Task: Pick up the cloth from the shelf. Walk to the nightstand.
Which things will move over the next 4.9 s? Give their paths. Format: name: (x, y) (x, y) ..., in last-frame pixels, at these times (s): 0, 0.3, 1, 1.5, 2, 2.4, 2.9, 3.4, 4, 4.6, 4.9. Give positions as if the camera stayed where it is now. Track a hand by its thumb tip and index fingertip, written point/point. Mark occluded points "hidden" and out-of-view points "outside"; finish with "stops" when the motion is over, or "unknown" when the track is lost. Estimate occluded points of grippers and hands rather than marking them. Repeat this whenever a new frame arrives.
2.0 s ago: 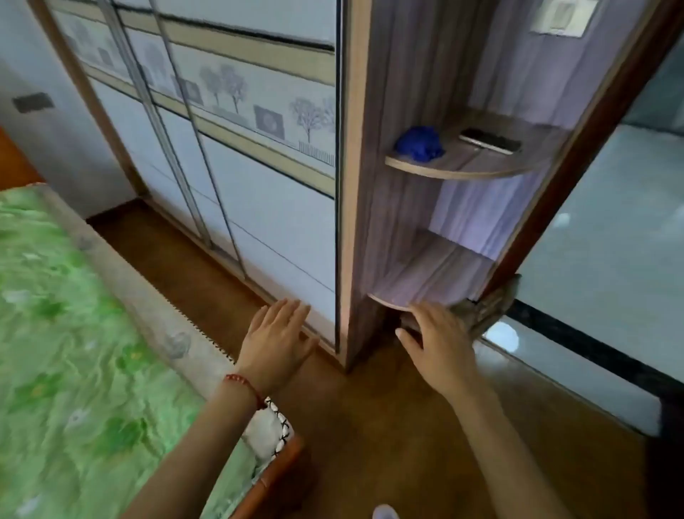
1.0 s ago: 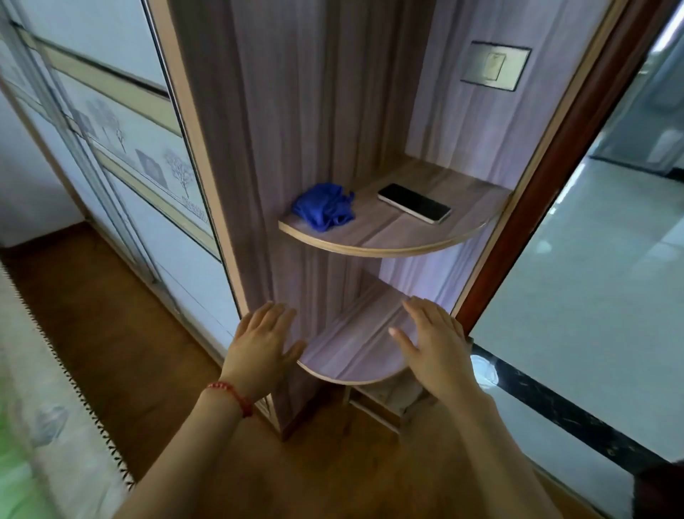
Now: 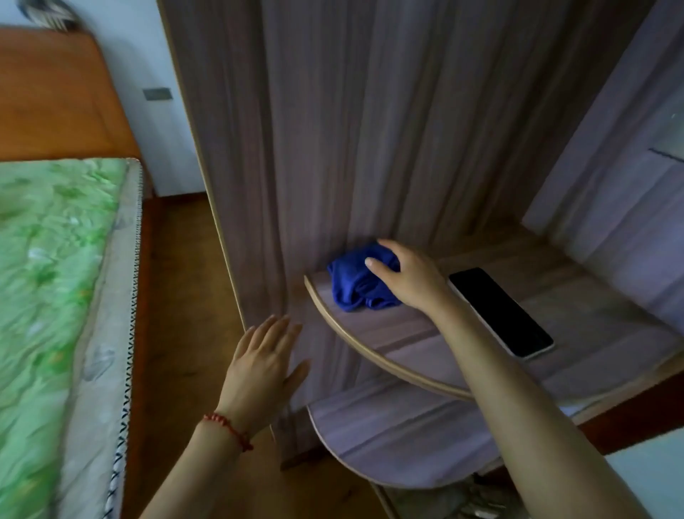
blue cloth: (363, 278) (363, 278) (239, 342) outside outside hidden hidden hidden hidden hidden hidden
left hand: (309, 360)/(294, 334) (306, 365)/(289, 335) (168, 413)/(144, 390) outside unknown
right hand: (367, 260)/(378, 241) (350, 267)/(365, 245) (231, 326)/(202, 298) outside outside unknown

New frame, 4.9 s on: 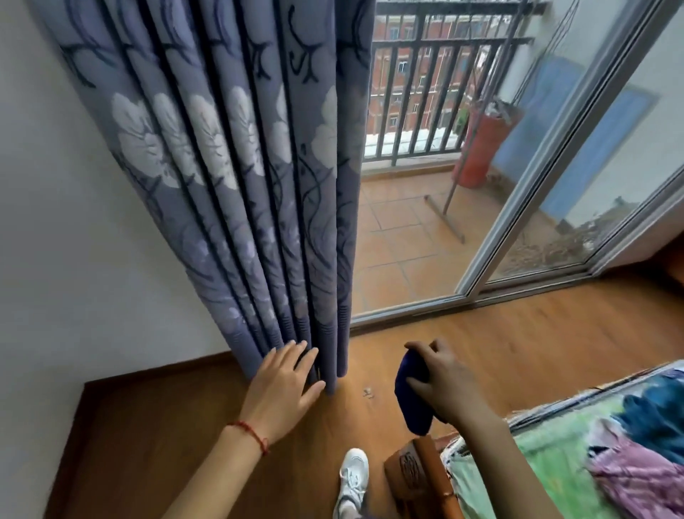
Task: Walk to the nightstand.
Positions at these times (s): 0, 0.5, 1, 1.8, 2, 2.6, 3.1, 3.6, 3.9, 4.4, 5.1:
blue cloth: (414, 391) (474, 327) (551, 330) (667, 298) outside outside outside outside outside outside outside
left hand: (321, 380)/(309, 360) (412, 298)/(403, 290) (497, 285)/(506, 270) (619, 252)/(612, 253) (667, 241)/(654, 242) outside outside outside outside outside outside
right hand: (409, 371)/(404, 335) (473, 312)/(475, 289) (562, 322)/(582, 309) (677, 293)/outside outside outside outside outside outside outside outside

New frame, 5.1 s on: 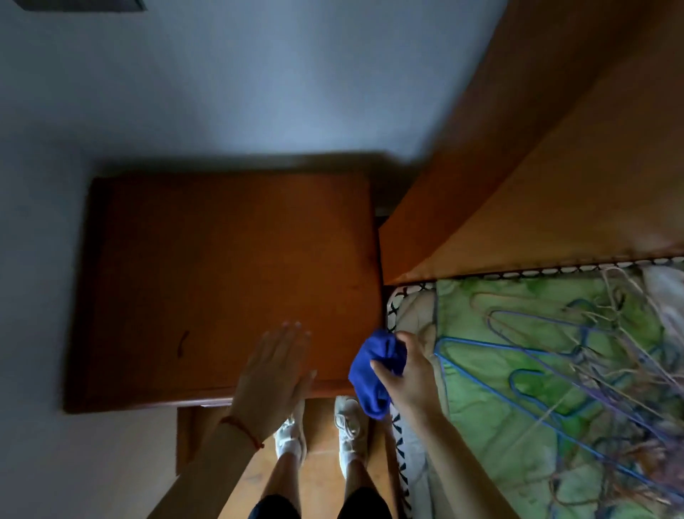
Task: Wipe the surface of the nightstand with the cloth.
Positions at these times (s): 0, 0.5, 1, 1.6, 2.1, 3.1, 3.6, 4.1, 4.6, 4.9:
blue cloth: (377, 371) (365, 355) (375, 355) (365, 348) (362, 368) (355, 272) (352, 263) (353, 191) (341, 181) (331, 189)
left hand: (315, 357)/(305, 335) (310, 333)/(304, 307) (310, 335)/(304, 307) (308, 338)/(304, 307) (308, 337)/(304, 306) (308, 330)/(303, 303) (296, 275)/(286, 249) stops
right hand: (374, 361)/(391, 338) (349, 348)/(372, 333) (364, 348)/(376, 332) (349, 340)/(379, 329) (343, 359)/(378, 351) (342, 261)/(375, 259) (336, 255)/(370, 248) (337, 181)/(371, 176) (326, 177)/(352, 165) (320, 174)/(331, 172)

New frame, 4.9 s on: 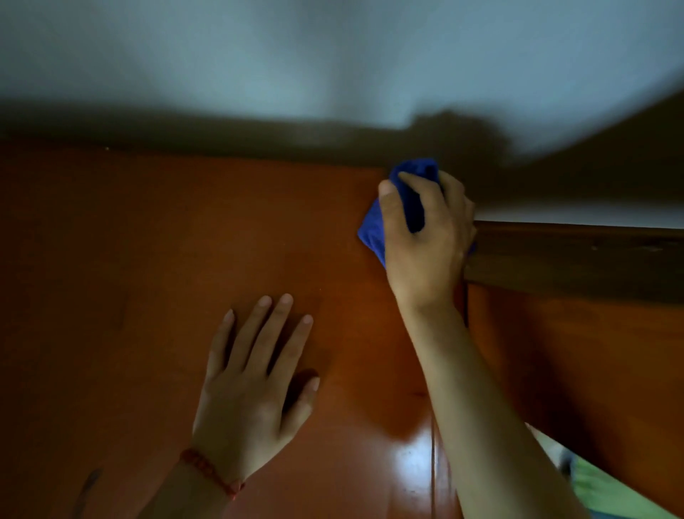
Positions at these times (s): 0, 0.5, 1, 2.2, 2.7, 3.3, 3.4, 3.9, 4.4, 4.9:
blue cloth: (402, 209) (394, 222) (387, 290) outside outside (340, 389) (334, 422) (333, 418) (340, 289) (344, 169)
left hand: (315, 366)/(305, 311) (316, 367)/(306, 312) (304, 412)/(286, 355) outside/(218, 479) outside/(213, 483) (256, 449)/(241, 387) (259, 427)/(244, 367) (259, 415)/(246, 363) (243, 307)/(223, 255) (242, 305)/(225, 254)
right hand: (387, 180)/(400, 173) (374, 207)/(394, 187) (361, 288)/(382, 255) outside/(346, 504) outside/(299, 512) (314, 386)/(343, 349) (308, 415)/(335, 374) (304, 416)/(325, 376) (316, 273)/(333, 247) (321, 150)/(343, 134)

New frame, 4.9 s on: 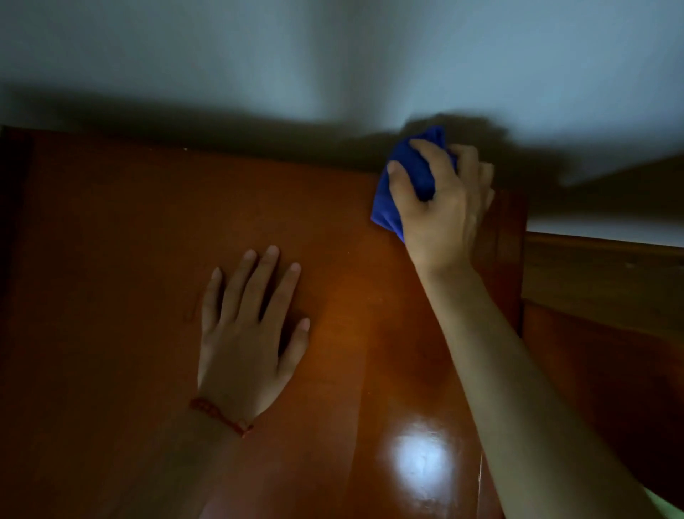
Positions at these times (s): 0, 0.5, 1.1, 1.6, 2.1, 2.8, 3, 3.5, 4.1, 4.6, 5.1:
blue cloth: (411, 182) (367, 202) (329, 364) (327, 432) (317, 479) outside outside outside (262, 484) (269, 435) (286, 316)
left hand: (305, 308)/(289, 258) (302, 310)/(291, 264) (266, 380)/(260, 327) (263, 396)/(247, 341) (258, 484)/(246, 427) outside/(171, 475) outside/(172, 475) outside/(174, 472) (207, 460)/(197, 403) (206, 420)/(195, 369) (217, 353)/(207, 304)
right hand: (394, 163)/(413, 147) (343, 188)/(370, 169) (307, 353)/(331, 319) (300, 421)/(322, 387) (289, 471)/(309, 429) outside outside/(259, 509) (234, 518)/(263, 469) (237, 479)/(266, 433) (240, 426)/(264, 383) (263, 300)/(285, 271)

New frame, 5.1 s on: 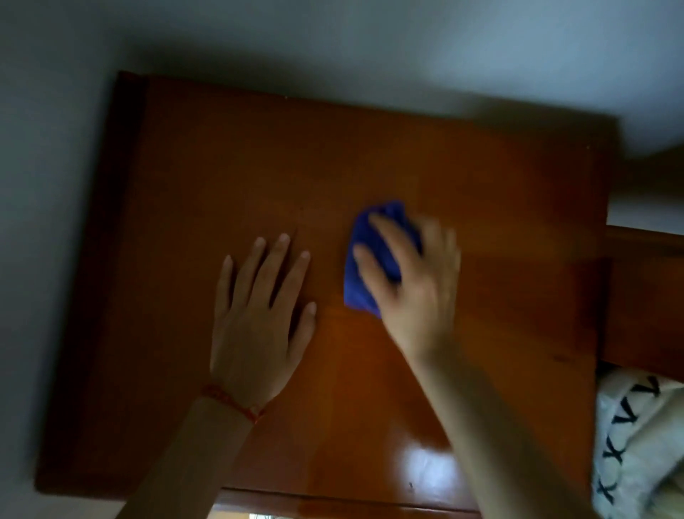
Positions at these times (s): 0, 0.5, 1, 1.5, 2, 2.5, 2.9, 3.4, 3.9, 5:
blue cloth: (381, 257) (404, 142) (358, 136) (335, 206) (328, 262) (327, 261) (315, 332) (307, 409) (255, 466) (270, 370)
left hand: (309, 293)/(299, 246) (300, 226)/(284, 186) (298, 226)/(284, 186) (274, 246)/(261, 206) (276, 298)/(265, 254) (264, 364)/(246, 315) (264, 394)/(247, 343) (232, 471)/(219, 416) (200, 467)/(195, 416) (223, 362)/(213, 317)
right hand: (363, 237)/(377, 215) (390, 122)/(406, 106) (342, 120)/(359, 99) (315, 191)/(335, 168) (305, 243)/(324, 217) (304, 250)/(325, 222) (290, 325)/(311, 292) (284, 408)/(308, 365) (227, 475)/(252, 424) (247, 361)/(266, 322)

